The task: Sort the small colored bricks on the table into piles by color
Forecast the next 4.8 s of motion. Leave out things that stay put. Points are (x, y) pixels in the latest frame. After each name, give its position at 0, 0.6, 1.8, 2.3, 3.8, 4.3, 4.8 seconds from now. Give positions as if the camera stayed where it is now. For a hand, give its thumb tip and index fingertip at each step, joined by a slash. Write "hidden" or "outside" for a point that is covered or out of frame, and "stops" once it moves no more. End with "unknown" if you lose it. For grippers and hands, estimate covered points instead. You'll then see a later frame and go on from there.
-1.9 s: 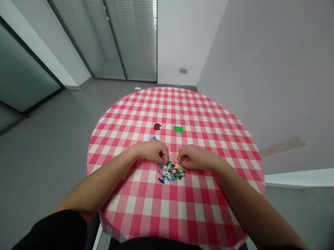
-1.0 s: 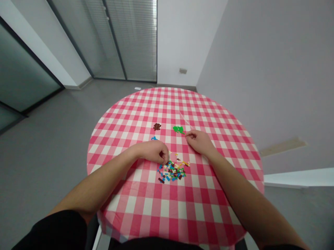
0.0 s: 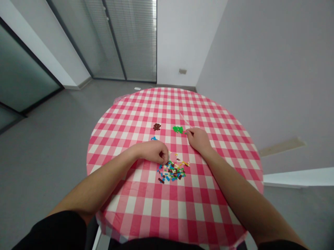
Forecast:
small yellow brick: hidden hidden hidden (172, 160) (181, 139) (181, 139) (180, 137)
right hand: (187, 131)/(186, 136) (187, 136)/(183, 133) (177, 164)/(167, 165) (179, 163)/(172, 164) (185, 141)/(181, 141) (188, 140)/(182, 141) (187, 140)/(179, 135)

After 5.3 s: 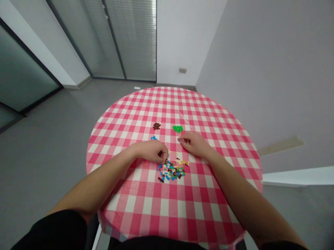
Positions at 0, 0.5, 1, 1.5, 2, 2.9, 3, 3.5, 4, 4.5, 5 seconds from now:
small yellow brick: hidden hidden (172, 163) (178, 144) (182, 141) (180, 139) (180, 138) (180, 137) (180, 137) hidden hidden
left hand: (161, 162)/(162, 164) (161, 162)/(162, 162) (162, 161)/(163, 163) (162, 163)/(163, 164) (161, 167)/(163, 165) (164, 172)/(169, 161) (163, 177)/(168, 160) (162, 186)/(164, 162) (162, 186)/(162, 165) (164, 185)/(162, 164) (164, 171)/(159, 159)
right hand: (182, 142)/(177, 142) (179, 162)/(172, 166) (177, 164)/(172, 167) (180, 146)/(178, 148) (183, 142)/(182, 142) (184, 143)/(180, 142) (183, 142)/(179, 141) (183, 141)/(179, 139) (184, 139)/(181, 139) (184, 147)/(183, 147) (181, 165)/(179, 164)

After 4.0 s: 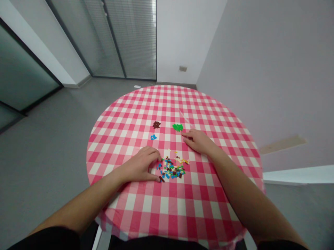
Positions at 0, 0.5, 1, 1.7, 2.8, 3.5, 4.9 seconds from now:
small yellow brick: hidden hidden hidden (168, 150) (180, 134) (179, 135) hidden
small yellow brick: hidden hidden hidden hidden hidden (174, 160) (182, 139)
left hand: (161, 184)/(162, 163) (164, 183)/(162, 163) (164, 170)/(159, 158) (160, 170)/(159, 159) stops
right hand: (184, 138)/(181, 137) (184, 145)/(183, 146) (180, 163)/(179, 162) (170, 149)/(169, 152) (182, 135)/(179, 135) (177, 161)/(172, 161) (183, 140)/(182, 140)

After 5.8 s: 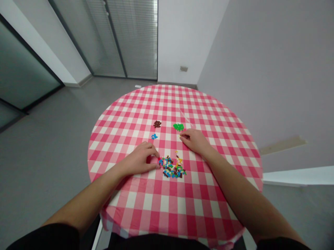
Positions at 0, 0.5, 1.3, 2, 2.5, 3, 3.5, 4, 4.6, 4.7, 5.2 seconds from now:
small yellow brick: hidden hidden (175, 158) (174, 156) (183, 136) (183, 136) (181, 136) (181, 136) (181, 136) (181, 136) hidden
small yellow brick: hidden hidden hidden hidden hidden hidden hidden (181, 163) (181, 164) (181, 164) (182, 145)
right hand: (181, 137)/(181, 139) (182, 139)/(180, 140) (179, 158)/(173, 161) (177, 155)/(174, 157) (185, 136)/(183, 137) (185, 136)/(183, 137) (184, 140)/(181, 141) (186, 163)/(181, 164) (184, 164)/(181, 166) (184, 164)/(181, 166) (183, 146)/(182, 147)

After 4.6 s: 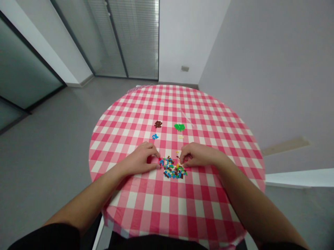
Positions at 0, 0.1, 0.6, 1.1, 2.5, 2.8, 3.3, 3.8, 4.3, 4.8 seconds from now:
small yellow brick: (182, 165) (182, 165) (183, 146) (183, 139) (182, 138) hidden hidden hidden hidden hidden
small yellow brick: hidden hidden hidden hidden hidden (165, 162) (167, 162) (166, 161) (182, 142) (181, 140)
right hand: (185, 165)/(182, 166) (185, 165)/(182, 167) (184, 146)/(183, 148) (184, 141)/(183, 138) (166, 164)/(165, 164) (166, 164)/(166, 164) (169, 163)/(167, 165) (169, 163)/(169, 165) (185, 143)/(183, 145) (183, 140)/(184, 141)

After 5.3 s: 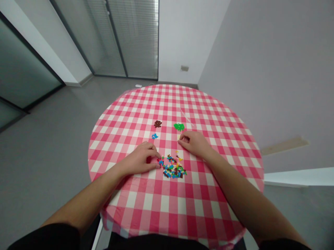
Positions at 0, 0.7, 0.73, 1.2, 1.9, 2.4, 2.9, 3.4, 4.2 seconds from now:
small yellow brick: hidden (162, 156) (162, 156) (163, 157) (187, 140) (184, 139) (185, 139) (183, 139) (181, 138)
right hand: (180, 142)/(181, 142) (163, 157)/(161, 158) (163, 157)/(162, 158) (165, 158)/(164, 159) (189, 140)/(187, 141) (187, 140)/(185, 140) (188, 140)/(185, 140) (185, 139)/(183, 140) (183, 161)/(177, 163)

